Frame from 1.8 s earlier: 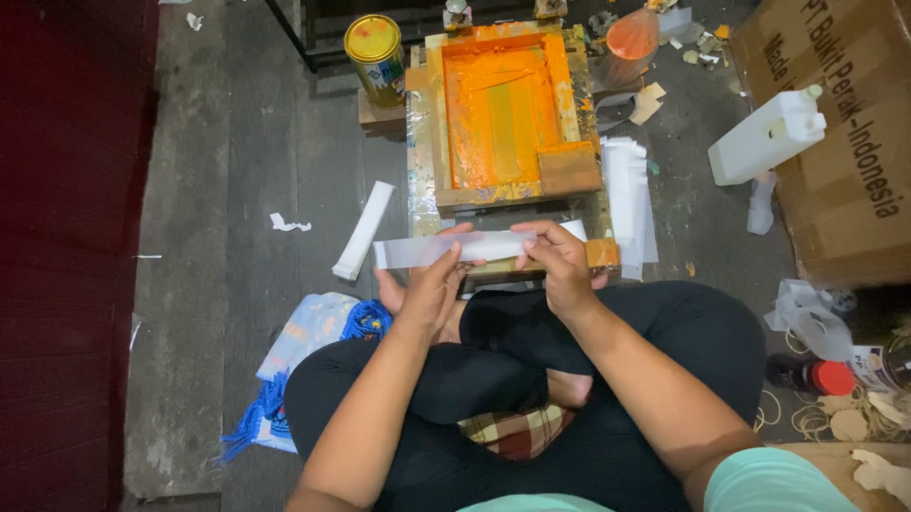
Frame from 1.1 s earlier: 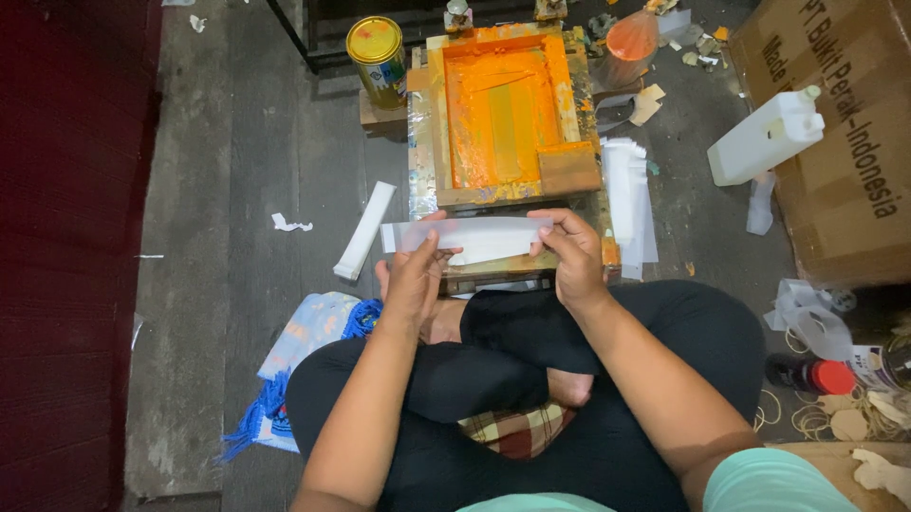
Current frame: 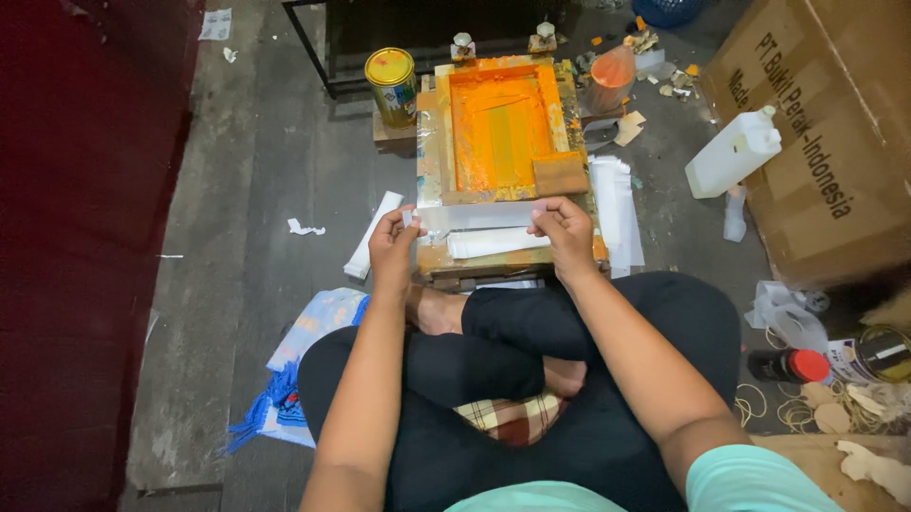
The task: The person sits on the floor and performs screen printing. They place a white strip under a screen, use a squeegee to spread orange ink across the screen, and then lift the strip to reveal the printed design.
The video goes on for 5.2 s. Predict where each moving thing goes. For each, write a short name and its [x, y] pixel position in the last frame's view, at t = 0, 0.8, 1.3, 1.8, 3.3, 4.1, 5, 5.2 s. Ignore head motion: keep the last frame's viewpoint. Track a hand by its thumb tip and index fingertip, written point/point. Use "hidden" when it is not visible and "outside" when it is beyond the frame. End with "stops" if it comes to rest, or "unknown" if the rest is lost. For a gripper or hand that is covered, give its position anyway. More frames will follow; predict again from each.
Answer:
translucent white strip: [474, 216] [374, 220] [364, 221] [371, 227] [374, 228] [381, 227] stops
left hand: [415, 220]/[409, 206] [348, 266]/[343, 251] [343, 267]/[348, 254] [355, 264]/[352, 252] [370, 254]/[339, 237] [392, 244]/[357, 204] [488, 254]/[466, 203] [495, 265]/[479, 214]
right hand: [535, 212]/[535, 204] [411, 191]/[405, 183] [374, 179]/[368, 176] [384, 191]/[378, 186] [378, 198]/[370, 177] [511, 243]/[494, 189] [542, 230]/[533, 170] [534, 246]/[517, 203]

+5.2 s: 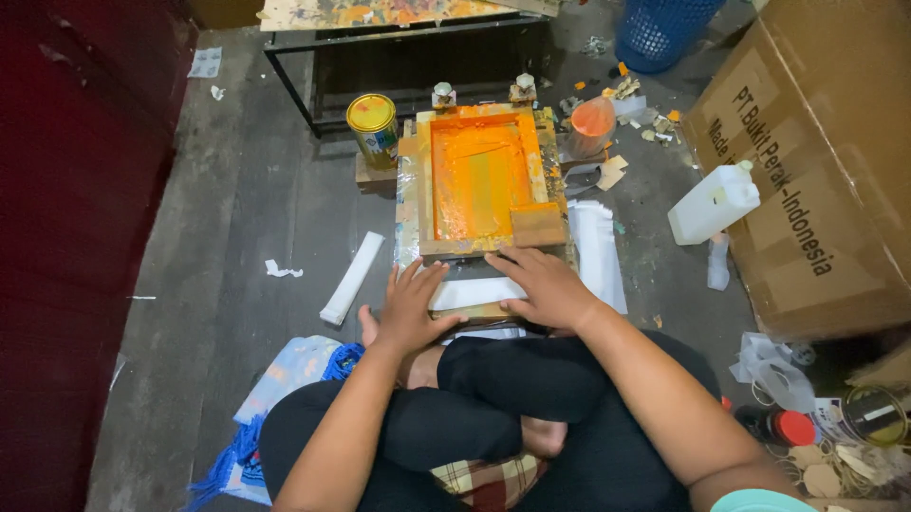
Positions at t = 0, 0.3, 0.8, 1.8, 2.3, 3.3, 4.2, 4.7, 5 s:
left hand: [464, 320]/[449, 268] [463, 318]/[456, 277] [453, 313]/[451, 280] [449, 308]/[451, 280] [449, 308]/[450, 282] [455, 317]/[450, 290] [453, 314]/[447, 286] stops
right hand: [503, 304]/[486, 259] [513, 306]/[499, 269] [528, 299]/[514, 273] [534, 301]/[525, 274] [529, 310]/[523, 277] [531, 314]/[529, 287] stops

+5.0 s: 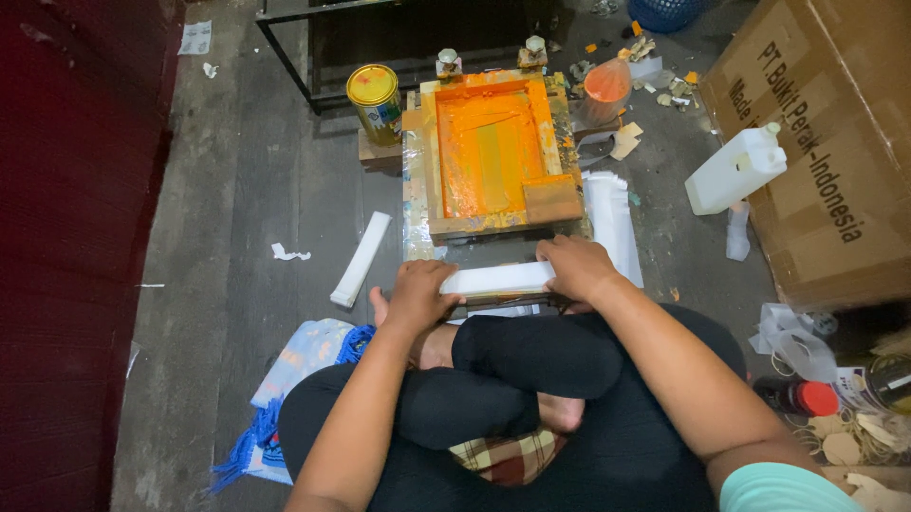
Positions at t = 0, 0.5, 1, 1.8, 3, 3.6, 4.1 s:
translucent white strip: hidden hidden hidden [495, 252] [511, 252] [534, 257] [533, 259]
stack of white strips: [497, 279] [496, 277] [495, 277] [478, 280] stops
left hand: [460, 298]/[458, 267] [461, 295]/[456, 267] [463, 293]/[456, 265] [442, 264]/[430, 234] [447, 264]/[434, 241] [469, 276]/[461, 258] [467, 275]/[455, 253]
right hand: [548, 287]/[546, 261] [549, 287]/[547, 261] [551, 286]/[547, 261] [538, 268]/[536, 237] [493, 272]/[494, 272] [481, 273]/[471, 265] [483, 267]/[475, 255]

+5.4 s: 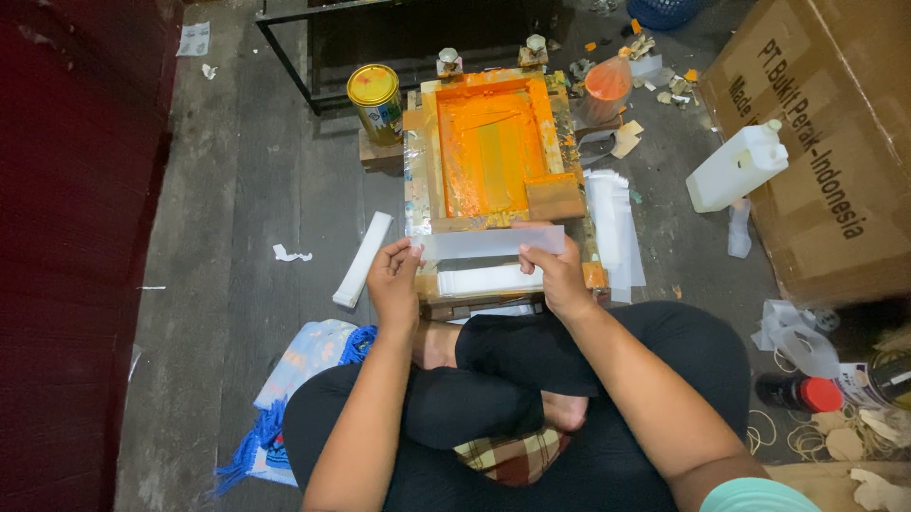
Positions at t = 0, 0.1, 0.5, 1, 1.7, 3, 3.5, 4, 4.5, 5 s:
translucent white strip: [487, 242] [486, 242] [480, 235] [473, 236] [438, 265] [446, 256] [463, 245] [469, 240] stops
left hand: [415, 250]/[408, 241] [413, 249]/[407, 240] [407, 249]/[402, 240] [403, 245]/[398, 237] [459, 265]/[459, 237] [432, 251]/[451, 241] [417, 247]/[432, 235] [412, 244]/[417, 240] [414, 245]/[408, 241] [417, 255]/[415, 239]
right hand: [523, 246]/[516, 226] [522, 246]/[515, 227] [539, 227]/[521, 228] [528, 235]/[523, 227] [489, 270]/[483, 256] [500, 257]/[498, 249] [521, 246]/[521, 232] [526, 241]/[530, 229] [531, 236]/[530, 227] [551, 237]/[537, 232]

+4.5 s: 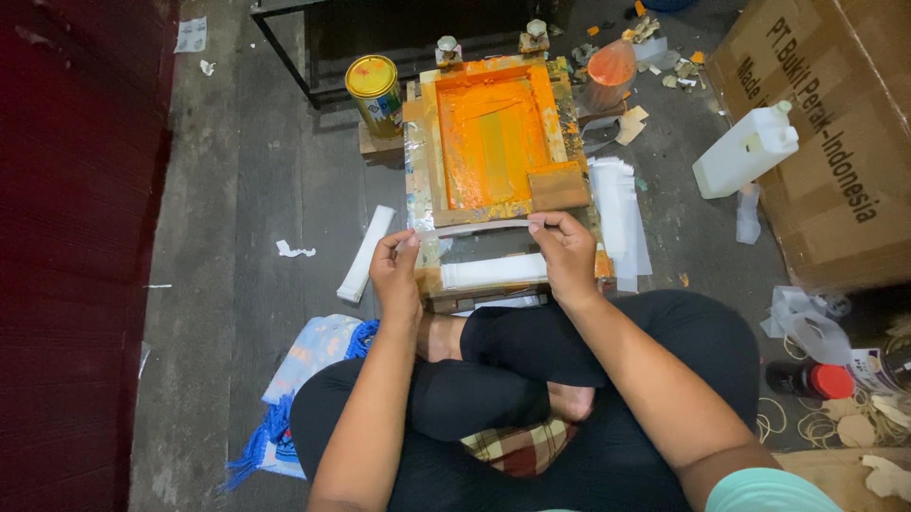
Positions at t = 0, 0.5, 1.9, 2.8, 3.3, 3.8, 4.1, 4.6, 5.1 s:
translucent white strip: [474, 228] [477, 231] [542, 250] [513, 245] [493, 244] [466, 240] [461, 241] [459, 237] [432, 264]
left hand: [415, 238]/[408, 234] [417, 248]/[416, 232] [445, 304]/[470, 249] [436, 260]/[432, 245] [423, 254]/[416, 242] [399, 249]/[386, 233] [397, 249]/[381, 229] [388, 248]/[394, 220] [450, 260]/[459, 228]
right hand: [533, 226]/[531, 217] [553, 227]/[539, 221] [499, 254]/[480, 239] [510, 244]/[492, 231] [514, 239]/[498, 227] [524, 234]/[507, 221] [523, 233]/[509, 218] [527, 233]/[515, 220] [498, 259]/[483, 245]

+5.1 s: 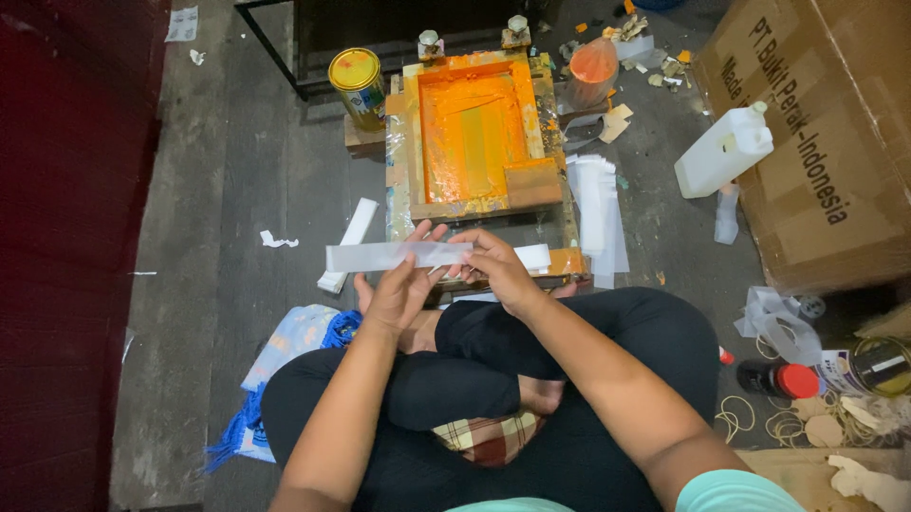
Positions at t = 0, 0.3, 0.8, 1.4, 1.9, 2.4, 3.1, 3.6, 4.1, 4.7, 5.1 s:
translucent white strip: [399, 256] [392, 266] [390, 270] [406, 262] [420, 255] [442, 244] [448, 246] [451, 253] [472, 265] [474, 261] [482, 235]
left hand: [414, 252]/[427, 221] [427, 252]/[441, 228] [438, 252]/[459, 238] [422, 244]/[446, 236] [412, 241]/[434, 231] [402, 239]/[424, 227] [403, 240]/[415, 229] [408, 241]/[412, 232] [429, 246]/[431, 239] stops
right hand: [464, 253]/[451, 239] [454, 263]/[443, 249] [445, 268]/[439, 271] [461, 255]/[454, 255] [472, 245]/[467, 248] [496, 230]/[494, 235] [494, 237]/[492, 247] [468, 256]/[469, 270] [447, 272]/[457, 286] [451, 264]/[459, 278] [461, 251]/[469, 264]

